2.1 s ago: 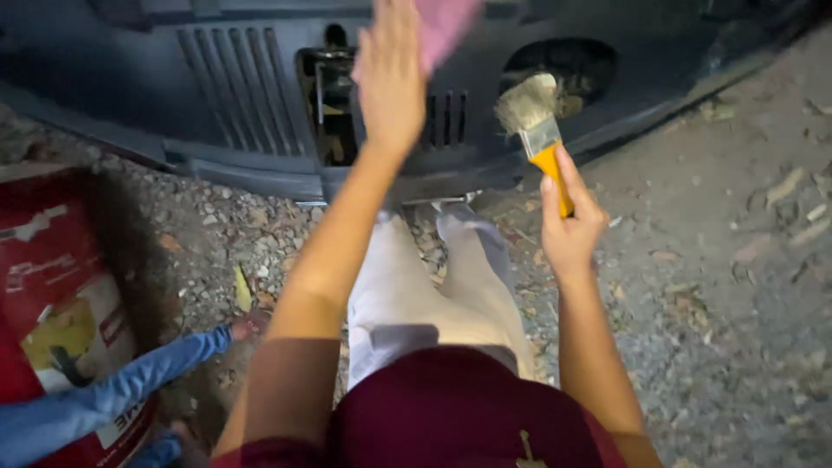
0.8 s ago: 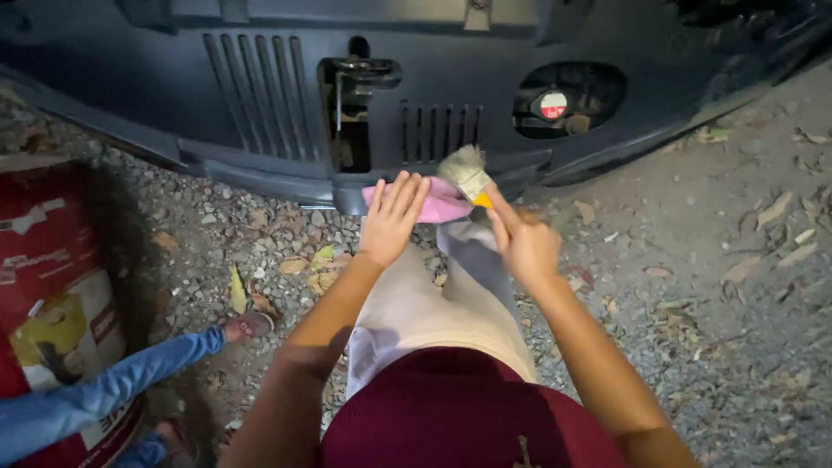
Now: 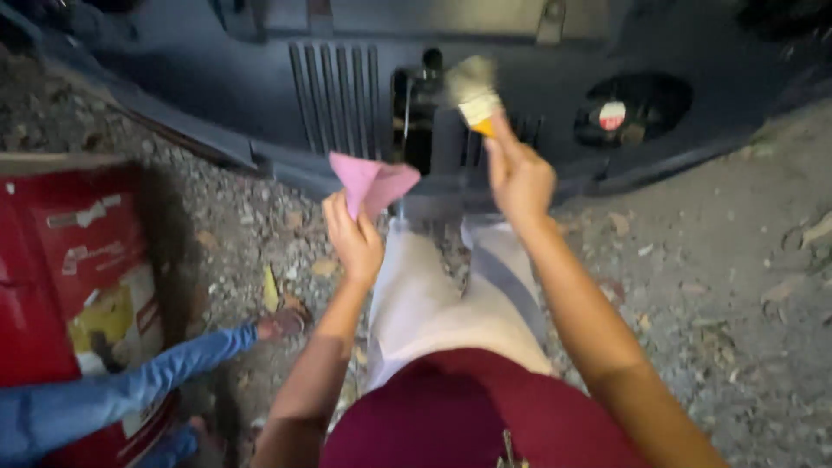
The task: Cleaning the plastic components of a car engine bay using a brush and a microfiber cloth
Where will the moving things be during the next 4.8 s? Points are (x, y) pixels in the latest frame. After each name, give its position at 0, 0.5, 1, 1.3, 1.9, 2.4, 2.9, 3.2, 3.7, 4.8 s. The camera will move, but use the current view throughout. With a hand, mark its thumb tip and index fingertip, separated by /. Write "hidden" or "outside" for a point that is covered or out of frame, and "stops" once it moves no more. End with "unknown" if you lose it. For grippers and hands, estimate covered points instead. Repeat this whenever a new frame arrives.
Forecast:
pink microfiber cloth: (372, 182) (345, 157) (333, 147) (315, 104) (352, 192) (335, 185) (264, 143) (261, 146) (251, 145) (218, 47)
paintbrush with yellow handle: (481, 112) (447, 79) (496, 130) (481, 166) (290, 84) (240, 75) (162, 46) (161, 18) (269, 135) (418, 76)
left hand: (358, 204)/(347, 188) (326, 181)/(316, 164) (324, 173)/(312, 159) (302, 126)/(273, 98) (330, 206)/(324, 168) (312, 204)/(305, 159) (251, 167)/(221, 122) (246, 165)/(212, 122) (226, 148)/(201, 120) (217, 53)/(164, 23)
right hand: (493, 138)/(496, 108) (470, 92)/(465, 72) (506, 149)/(523, 149) (505, 191)/(501, 166) (318, 113)/(323, 90) (270, 89)/(253, 59) (176, 55)/(222, 51) (193, 45)/(210, 32) (286, 125)/(323, 133) (438, 114)/(442, 77)

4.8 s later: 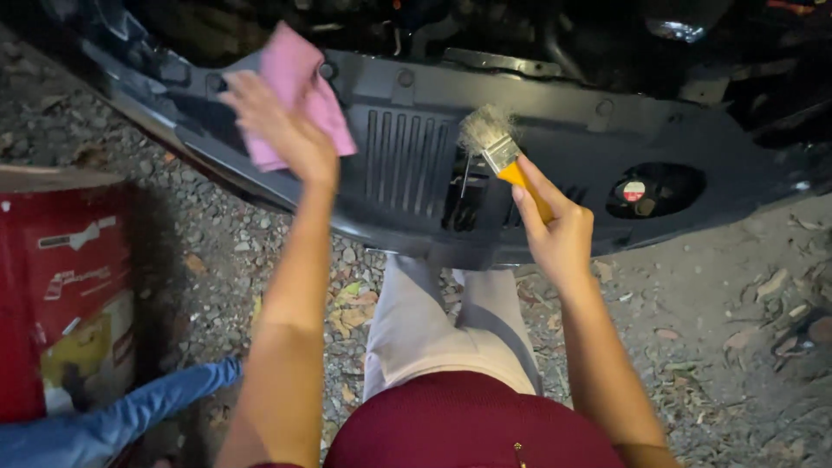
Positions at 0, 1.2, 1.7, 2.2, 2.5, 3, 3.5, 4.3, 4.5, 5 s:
pink microfiber cloth: (294, 101) (346, 134) (363, 166) (352, 149) (421, 194) (423, 189) (404, 124) (524, 114) (553, 111) (431, 84)
paintbrush with yellow handle: (503, 156) (569, 188) (582, 189) (572, 182) (570, 189) (557, 180) (558, 179) (576, 160) (609, 162) (629, 175)
left hand: (292, 107)/(250, 78) (324, 134)/(297, 103) (356, 169)/(331, 136) (344, 150)/(315, 116) (408, 197)/(395, 161) (401, 193)/(388, 152) (374, 124)/(370, 80) unknown
right hand: (519, 190)/(524, 159) (572, 218)/(583, 195) (586, 218)/(597, 195) (582, 211)/(591, 187) (576, 218)/(585, 195) (568, 210)/(573, 185) (569, 209)/(575, 184) (589, 190)/(597, 165) (617, 194)/(626, 172) (636, 208)/(647, 186)

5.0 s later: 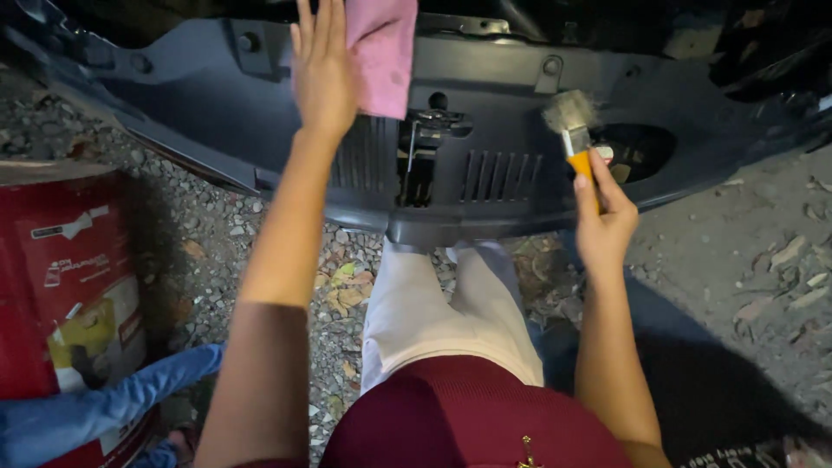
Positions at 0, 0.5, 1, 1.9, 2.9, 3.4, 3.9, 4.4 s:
pink microfiber cloth: (369, 55) (560, 144) (530, 130) (525, 177) (542, 96) (549, 90) (654, 116) (736, 142)
paintbrush with yellow handle: (577, 143) (652, 144) (618, 165) (633, 172) (628, 168) (639, 175) (686, 182) (765, 228)
left hand: (342, 53)/outside (540, 140)/(563, 102) (500, 111)/(520, 81) (499, 178)/(520, 141) (527, 106)/(517, 57) (536, 74)/(527, 30) (641, 118)/(666, 71) (719, 124)/(742, 86)
right hand: (584, 178)/(598, 154) (647, 183)/(665, 161) (623, 198)/(638, 172) (638, 210)/(650, 184) (632, 206)/(644, 180) (644, 212)/(657, 186) (683, 221)/(699, 198) (751, 260)/(770, 244)

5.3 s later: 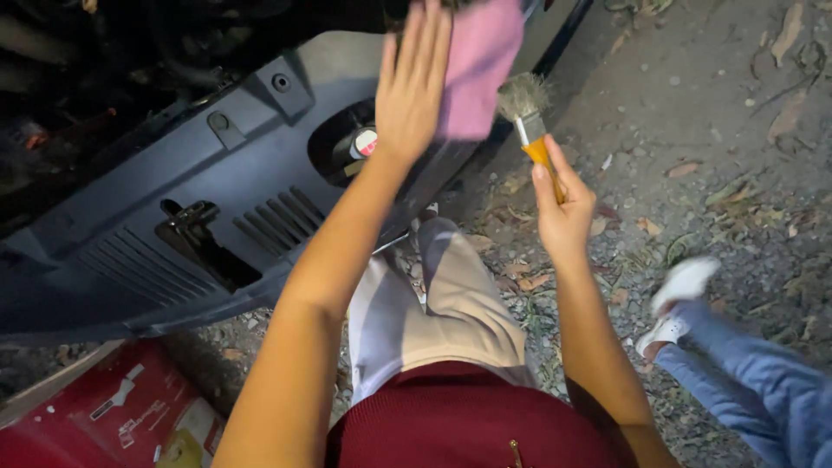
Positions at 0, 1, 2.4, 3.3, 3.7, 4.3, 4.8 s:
pink microfiber cloth: (471, 70) (444, 42) hidden (441, 152) (399, 193) (406, 195) (413, 187)
paintbrush with yellow handle: (530, 130) (540, 128) (579, 122) (559, 122) (472, 155) (504, 100) (537, 79)
left hand: (436, 72)/(444, 24) (406, 20)/outside unknown
right hand: (540, 169)/(551, 139) (547, 167)/(559, 138) (577, 168)/(593, 142) (561, 166)/(576, 138) (492, 185)/(497, 160) (510, 136)/(518, 115) (528, 127)/(539, 102)

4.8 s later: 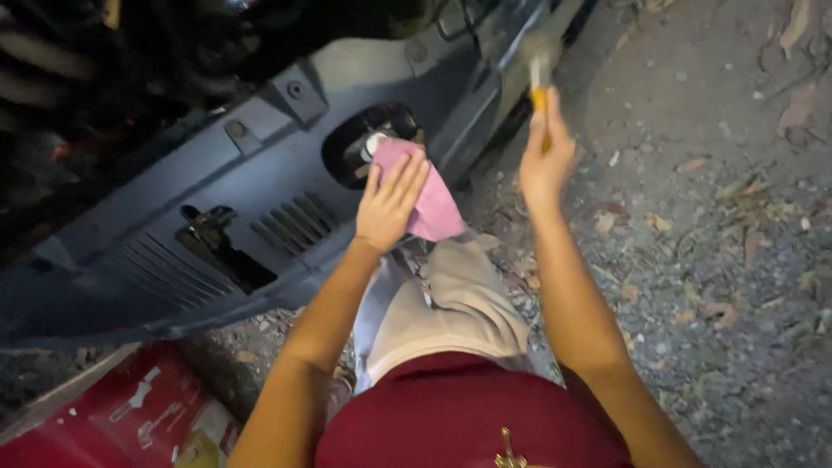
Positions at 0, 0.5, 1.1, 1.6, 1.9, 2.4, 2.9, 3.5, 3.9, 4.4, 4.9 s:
pink microfiber cloth: (420, 190) (419, 197) (329, 264) (298, 303) (288, 289) (294, 210) (329, 205) (332, 198) (327, 176) (327, 138) (313, 153)
paintbrush with yellow handle: (539, 81) (509, 99) (372, 250) (331, 233) (317, 247) (346, 203) (372, 191) (386, 195) (406, 184) (396, 192) (398, 193)
left hand: (414, 195)/(430, 168) (416, 203)/(426, 172) (329, 270)/(327, 242) (286, 303)/(281, 279) (269, 294)/(254, 270) (298, 211)/(264, 179) (330, 206)/(306, 167) (328, 195)/(304, 158) (307, 169)/(286, 134) (315, 142)/(299, 106) (299, 156)/(275, 116)
right hand: (531, 128)/(542, 103) (512, 144)/(519, 123) (387, 262)/(415, 261) (362, 251)/(349, 231) (339, 262)/(328, 241) (363, 229)/(361, 202) (390, 221)/(391, 190) (407, 226)/(406, 195) (420, 219)/(425, 189) (412, 227)/(416, 197) (414, 230)/(418, 200)

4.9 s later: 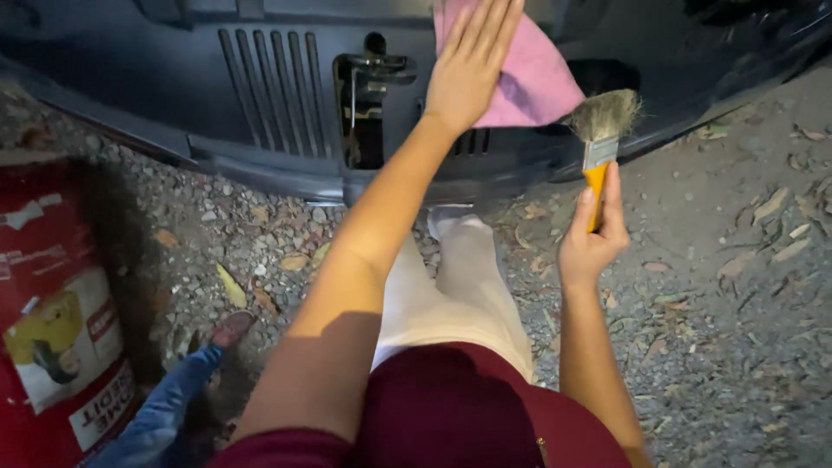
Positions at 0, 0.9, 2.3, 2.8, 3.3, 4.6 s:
pink microfiber cloth: (512, 70) (318, 105) (315, 147) (326, 163) (327, 147) (357, 198)
paintbrush with yellow handle: (599, 153) (506, 105) (439, 143) (471, 181) (468, 204) (428, 223)
left hand: (490, 64)/(516, 9) (305, 158)/(294, 158) (316, 156)/(292, 123) (330, 177)/(311, 146) (321, 156)/(303, 123) (362, 206)/(357, 200)
right hand: (591, 195)/(615, 171) (508, 145)/(523, 115) (443, 177)/(453, 151) (477, 216)/(489, 190) (474, 236)/(484, 214) (430, 242)/(434, 228)

